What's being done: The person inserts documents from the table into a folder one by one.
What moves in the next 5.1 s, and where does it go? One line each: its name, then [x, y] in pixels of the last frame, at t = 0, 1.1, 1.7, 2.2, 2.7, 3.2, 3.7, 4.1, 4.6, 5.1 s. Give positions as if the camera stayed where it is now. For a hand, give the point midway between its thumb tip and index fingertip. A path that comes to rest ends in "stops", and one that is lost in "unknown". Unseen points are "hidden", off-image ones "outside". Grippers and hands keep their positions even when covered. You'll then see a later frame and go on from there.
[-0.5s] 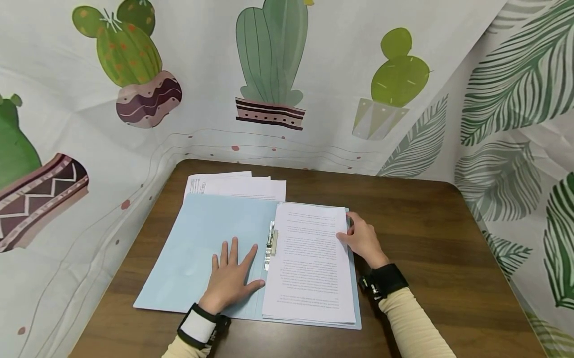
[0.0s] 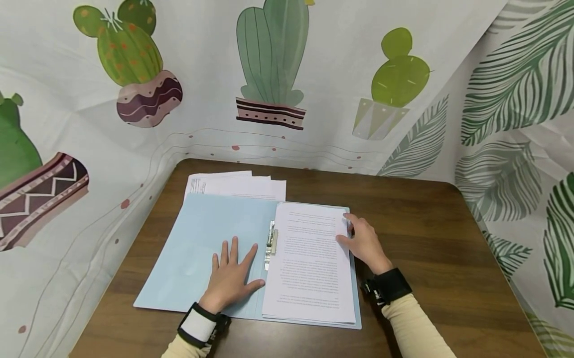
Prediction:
right hand: [336, 226] [327, 240] [328, 233] [333, 207] [326, 187] [310, 180] [294, 181] [285, 183] [281, 184] [279, 185]

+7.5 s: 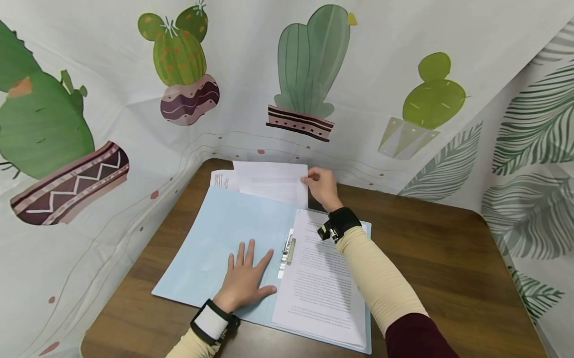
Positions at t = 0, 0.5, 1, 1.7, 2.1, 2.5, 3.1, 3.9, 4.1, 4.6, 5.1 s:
white printed text sheet: [273, 183] [284, 176] [302, 163] [344, 161] [374, 171] [390, 182] [399, 205] [380, 247] [371, 256] [357, 266] [342, 272]
right hand: [299, 178] [309, 160] [333, 144] [380, 135] [410, 139] [431, 149] [443, 174] [420, 214] [412, 222] [394, 232] [378, 236]

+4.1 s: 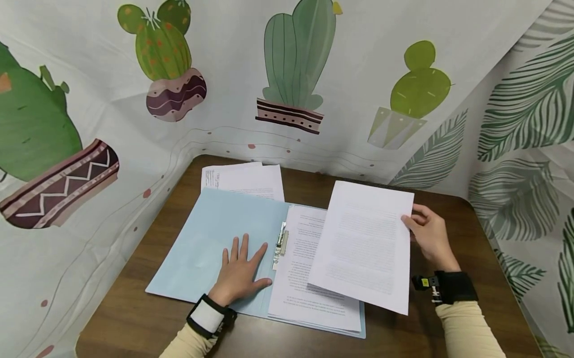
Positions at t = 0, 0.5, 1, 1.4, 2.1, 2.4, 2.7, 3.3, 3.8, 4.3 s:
white printed text sheet: [363, 244] [350, 255] [336, 261] [323, 265] [319, 265] stops
right hand: [401, 209] [385, 220] [369, 225] [357, 228] [351, 227] [350, 227] [348, 228] [347, 229] [347, 231] [344, 237]

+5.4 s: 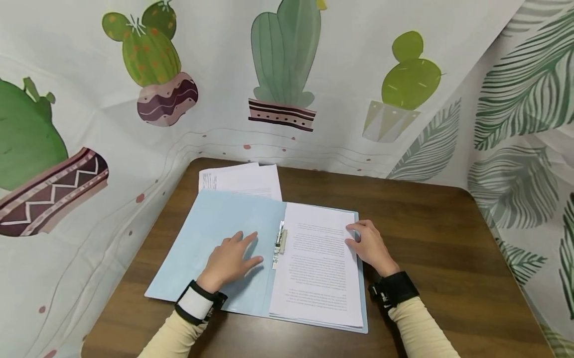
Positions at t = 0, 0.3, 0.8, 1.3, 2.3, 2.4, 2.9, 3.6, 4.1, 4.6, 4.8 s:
technical drawing sheet: [216, 180] [216, 180] [216, 180] [216, 180] [219, 178] [219, 178] [212, 175] [224, 158] [226, 144] [245, 135] [261, 147]
left hand: [255, 246] [240, 214] [212, 174] [204, 172] [204, 172] [204, 171] [205, 166] [206, 141] [206, 117] [215, 107] [228, 114]

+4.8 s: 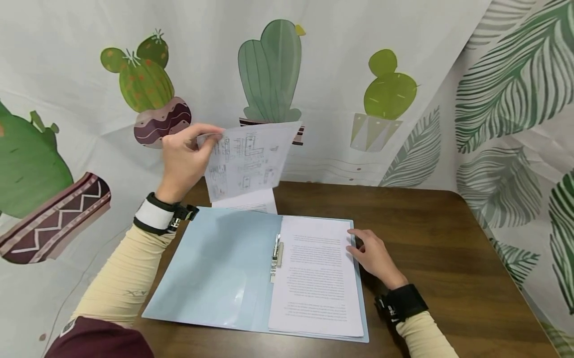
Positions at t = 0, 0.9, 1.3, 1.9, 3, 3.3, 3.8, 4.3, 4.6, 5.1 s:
technical drawing sheet: [248, 162] [305, 211] [309, 216] [322, 221] [324, 250] [322, 257] [319, 265] [317, 271] stops
left hand: [218, 134] [269, 166] [275, 170] [267, 172] [264, 256] [263, 263] [262, 269] stops
right hand: [344, 239] [338, 225] [338, 231] [352, 231] [353, 255] [350, 261] [346, 269] [346, 273] stops

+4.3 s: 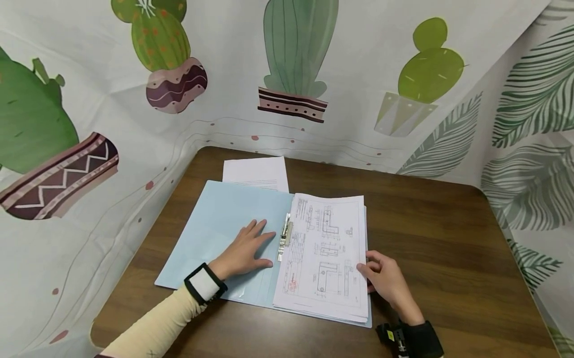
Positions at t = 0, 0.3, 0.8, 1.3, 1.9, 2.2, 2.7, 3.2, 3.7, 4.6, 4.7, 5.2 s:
right hand: [354, 259] [355, 263] [357, 260] [356, 260] [355, 261] [357, 257] [371, 210] [345, 178] [311, 171] [284, 176] stops

